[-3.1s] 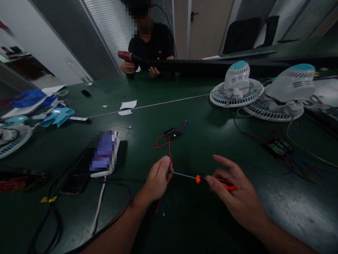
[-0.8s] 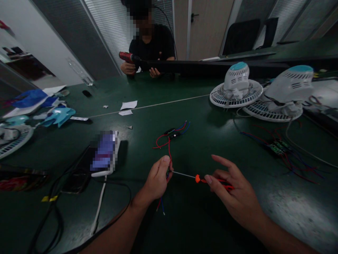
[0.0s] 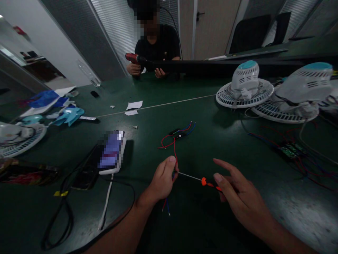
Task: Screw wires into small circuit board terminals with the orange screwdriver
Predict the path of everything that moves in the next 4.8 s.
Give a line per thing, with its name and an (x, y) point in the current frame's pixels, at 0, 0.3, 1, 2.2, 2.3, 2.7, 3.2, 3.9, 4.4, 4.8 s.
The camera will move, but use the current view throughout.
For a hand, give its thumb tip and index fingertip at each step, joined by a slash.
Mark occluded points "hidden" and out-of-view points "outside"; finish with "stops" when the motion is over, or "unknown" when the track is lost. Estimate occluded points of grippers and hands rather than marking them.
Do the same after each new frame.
right hand: (216, 175)/(212, 162) (215, 176)/(215, 160) (214, 178)/(219, 158) (216, 174)/(218, 159) (216, 175)/(218, 159) (216, 177)/(219, 159) (217, 174)/(217, 160) (217, 176)/(218, 160) stops

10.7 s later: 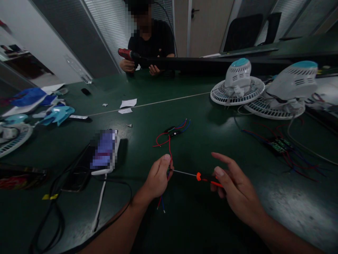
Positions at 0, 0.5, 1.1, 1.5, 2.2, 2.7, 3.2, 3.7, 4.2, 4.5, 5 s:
right hand: (214, 166)/(210, 155) (209, 171)/(211, 155) (212, 169)/(211, 155) (210, 170)/(211, 156) (210, 173)/(213, 155) (210, 169)/(209, 156) (208, 170)/(210, 155) (211, 167)/(206, 160) (208, 171)/(210, 156) (208, 172)/(211, 156) (210, 169)/(205, 159)

